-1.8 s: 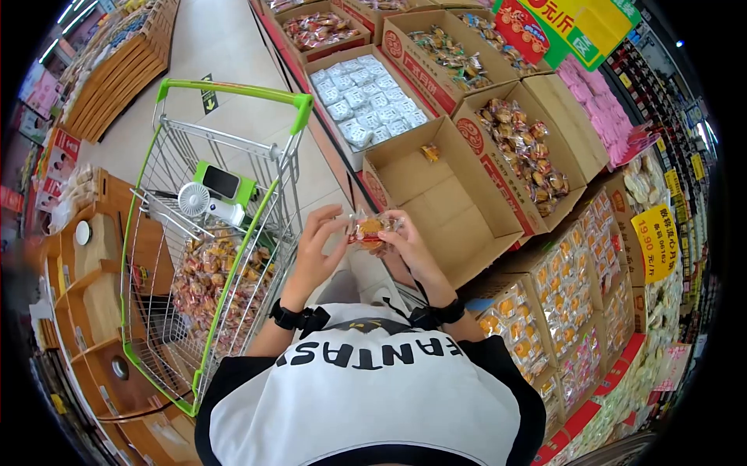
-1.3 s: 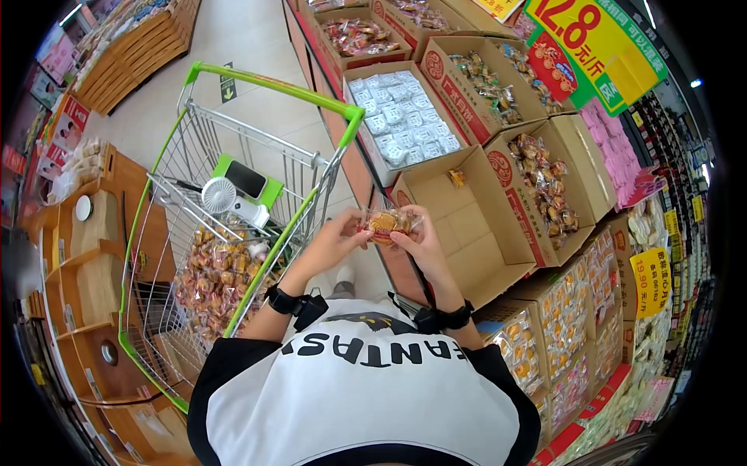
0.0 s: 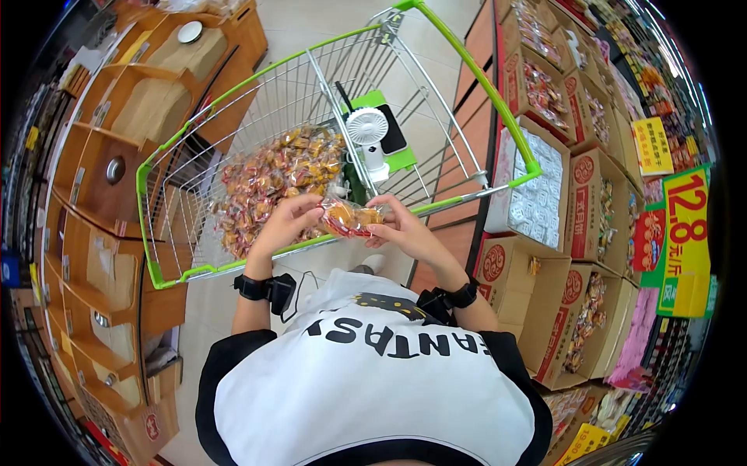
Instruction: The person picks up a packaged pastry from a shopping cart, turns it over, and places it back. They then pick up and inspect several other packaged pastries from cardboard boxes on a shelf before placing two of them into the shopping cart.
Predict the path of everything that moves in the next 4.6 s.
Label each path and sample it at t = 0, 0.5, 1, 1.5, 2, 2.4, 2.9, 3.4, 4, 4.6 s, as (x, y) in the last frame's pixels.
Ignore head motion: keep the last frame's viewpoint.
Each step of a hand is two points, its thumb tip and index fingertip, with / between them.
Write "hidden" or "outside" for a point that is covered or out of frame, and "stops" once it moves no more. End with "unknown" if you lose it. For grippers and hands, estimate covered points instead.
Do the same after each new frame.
mooncake in clear and red wrapper: (338, 216) (260, 193) hidden hidden hidden hidden hidden hidden hidden hidden
mooncake in clear and red wrapper: (369, 218) (353, 224) (353, 233) (357, 237) (311, 221) (255, 220) hidden hidden hidden hidden
left hand: (321, 209)/(327, 203) (247, 195)/(248, 194) (268, 198)/(270, 194) (348, 241)/(356, 223) (301, 221)/(302, 210) (250, 211)/(248, 210) (237, 212)/(235, 212) (333, 163)/(341, 161) (498, 259)/(500, 266) (511, 258)/(510, 266)
right hand: (371, 225)/(371, 203) (359, 226)/(354, 207) (362, 234)/(352, 215) (367, 232)/(369, 223) (363, 248)/(353, 232) (368, 251)/(358, 240) (374, 250)/(363, 240) (407, 254)/(407, 253) (494, 290)/(494, 297) (557, 364)/(554, 360)

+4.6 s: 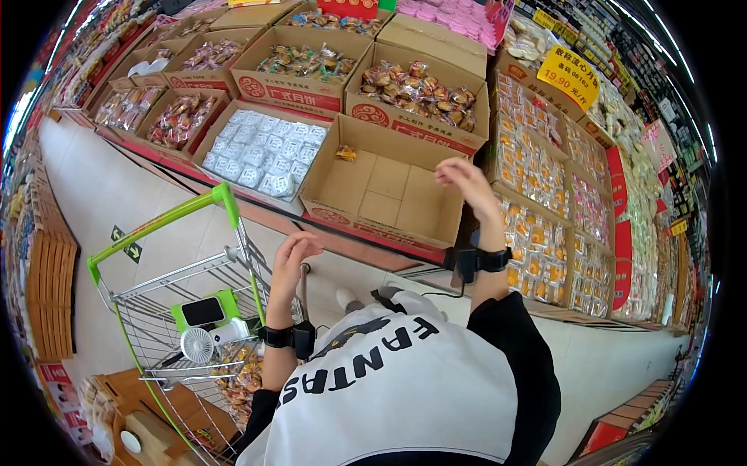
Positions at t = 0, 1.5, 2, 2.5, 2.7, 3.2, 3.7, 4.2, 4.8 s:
left hand: (303, 238)/(314, 236) (300, 184)/(310, 183) (329, 166)/(338, 168) (330, 164)/(339, 165) (330, 163)/(338, 164) (326, 166)/(334, 166) (328, 169)/(335, 170) unknown
right hand: (445, 165)/(439, 167) (483, 81)/(482, 82) (455, 98)/(459, 102) (435, 104)/(439, 106) (427, 90)/(431, 82) (418, 75)/(422, 61) (410, 53)/(415, 55) (390, 74)/(401, 64) (394, 72)/(410, 67)

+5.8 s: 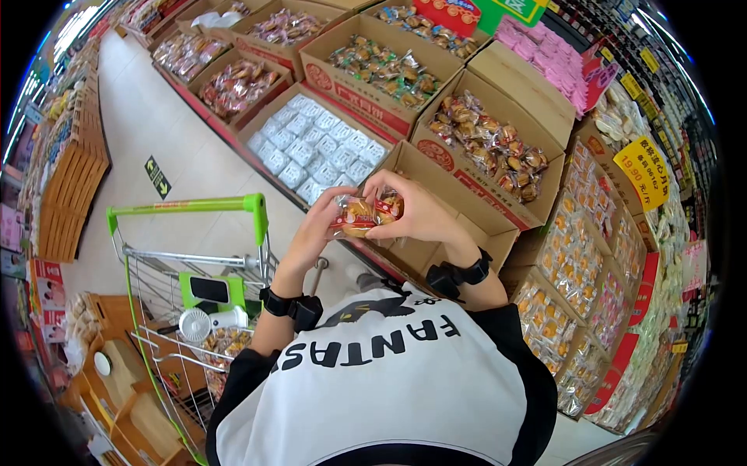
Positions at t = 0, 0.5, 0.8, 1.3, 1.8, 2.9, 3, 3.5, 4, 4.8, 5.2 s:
mooncake in clear and red wrapper: (356, 217) (342, 227) (331, 226) (322, 229) (320, 232) (307, 229) (306, 230) (295, 236) (258, 269) (203, 380) (222, 414)
mooncake in clear and red wrapper: (389, 207) (403, 224) (391, 226) (382, 211) (370, 230) (321, 246) (318, 248) (308, 253) (273, 283) (215, 384) (228, 414)
left hand: (339, 200)/(355, 192) (327, 219)/(340, 208) (316, 221)/(328, 209) (304, 223)/(319, 212) (303, 225)/(317, 214) (332, 271)/(305, 214) (333, 269)/(304, 213) (318, 268)/(291, 219) (283, 298)/(250, 253) (225, 390)/(196, 376) (225, 421)/(221, 414)
right hand: (373, 229)/(371, 192) (389, 210)/(388, 182) (393, 198)/(384, 189) (387, 209)/(389, 176) (375, 225)/(371, 195) (335, 252)/(325, 229) (333, 253)/(323, 229) (322, 260)/(314, 213) (285, 292)/(266, 247) (224, 384)/(197, 362) (228, 417)/(205, 397)

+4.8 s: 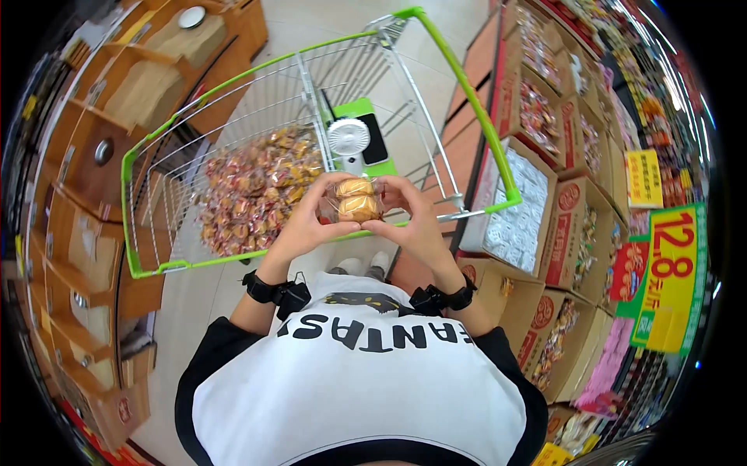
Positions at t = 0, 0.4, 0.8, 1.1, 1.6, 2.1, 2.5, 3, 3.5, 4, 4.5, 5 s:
mooncake in clear and red wrapper: (355, 189) (271, 207) (235, 217) hidden hidden hidden hidden hidden hidden hidden hidden hidden
mooncake in clear and red wrapper: (358, 209) (276, 215) (244, 229) hidden hidden hidden hidden hidden hidden hidden hidden hidden
left hand: (358, 225)/(352, 176) (261, 213)/(259, 200) (218, 219)/(227, 209) (205, 213)/(195, 205) (267, 192)/(272, 186) (365, 205)/(349, 203) (448, 227)/(437, 222) (488, 264)/(485, 260) (507, 275)/(508, 269) (507, 280)/(501, 283) (502, 274)/(495, 280) (512, 275)/(505, 281)
right hand: (366, 223)/(378, 178) (282, 222)/(290, 180) (255, 226)/(256, 198) (265, 231)/(258, 208) (304, 237)/(302, 230) (387, 235)/(404, 232) (467, 241)/(481, 246) (533, 283)/(537, 293) (564, 344)/(562, 343) (553, 410)/(553, 407) (558, 427)/(560, 423) (573, 403)/(572, 400)

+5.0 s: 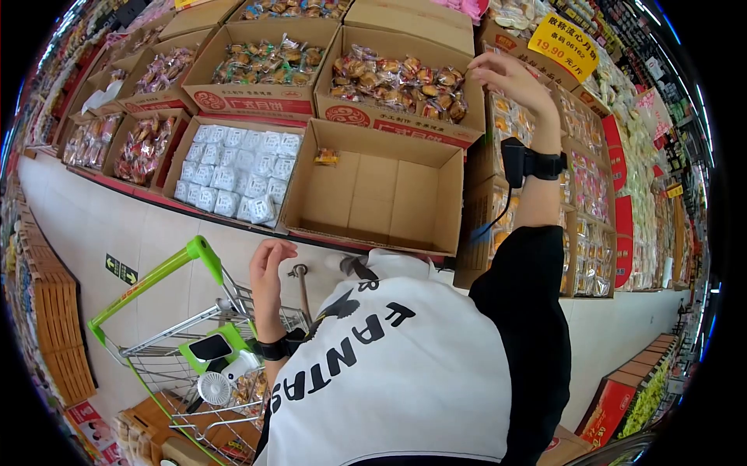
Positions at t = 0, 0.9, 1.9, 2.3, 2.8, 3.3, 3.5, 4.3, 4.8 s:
mooncake in clear and red wrapper: hidden hidden hidden (384, 86) (393, 80) (330, 118) (310, 159) (267, 197) (262, 216)
mooncake in clear and red wrapper: hidden hidden hidden hidden (402, 83) (352, 108) (333, 139) (326, 170) (322, 160)
left hand: (277, 242)/(288, 244) (285, 205)/(293, 207) (299, 199)/(307, 202) (297, 202)/(304, 204) (296, 204)/(304, 205) (296, 181)/(273, 147) (306, 183)/(307, 148) (241, 195)/(257, 187) (238, 218)/(253, 205)
right hand: (476, 69)/(471, 66) (387, 88)/(392, 87) (373, 82)/(376, 86) (374, 84)/(385, 85) (391, 67)/(391, 74) (364, 95)/(360, 101) (337, 129)/(333, 134) (337, 159)/(339, 171) (330, 177)/(322, 117)

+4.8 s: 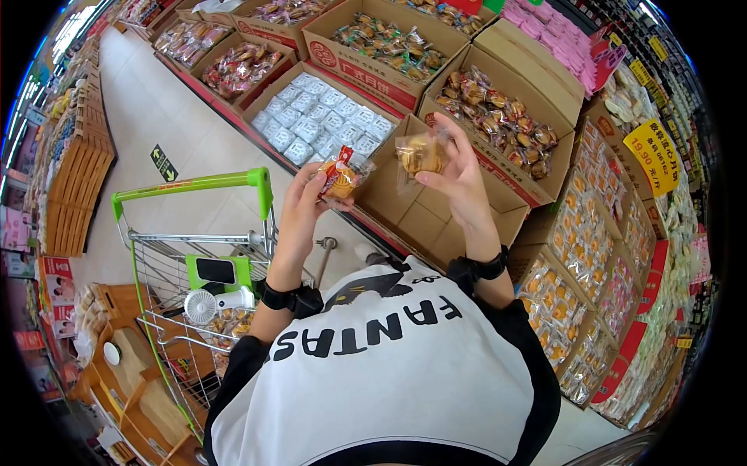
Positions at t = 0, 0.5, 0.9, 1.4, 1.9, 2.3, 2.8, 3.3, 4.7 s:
mooncake in clear and red wrapper: (340, 178) (324, 179) (315, 172) (300, 177) (313, 177) (342, 177) (349, 173) (341, 180) (198, 299)
mooncake in clear and red wrapper: (419, 156) (423, 192) (413, 192) (391, 181) (390, 186) (368, 197) (360, 195) (349, 204) (213, 311)
left hand: (318, 169)/(335, 165) (305, 171)/(322, 165) (304, 174)/(308, 160) (299, 178)/(289, 158) (301, 180)/(296, 164) (329, 190)/(316, 184) (327, 198)/(313, 193) (333, 228)/(306, 197) (220, 330)/(190, 315)
right hand: (420, 175)/(435, 120) (418, 209)/(428, 196) (409, 200)/(403, 174) (416, 182)/(396, 160) (399, 198)/(399, 151) (377, 210)/(382, 172) (368, 204)/(383, 173) (356, 217)/(373, 181) (228, 323)/(211, 283)

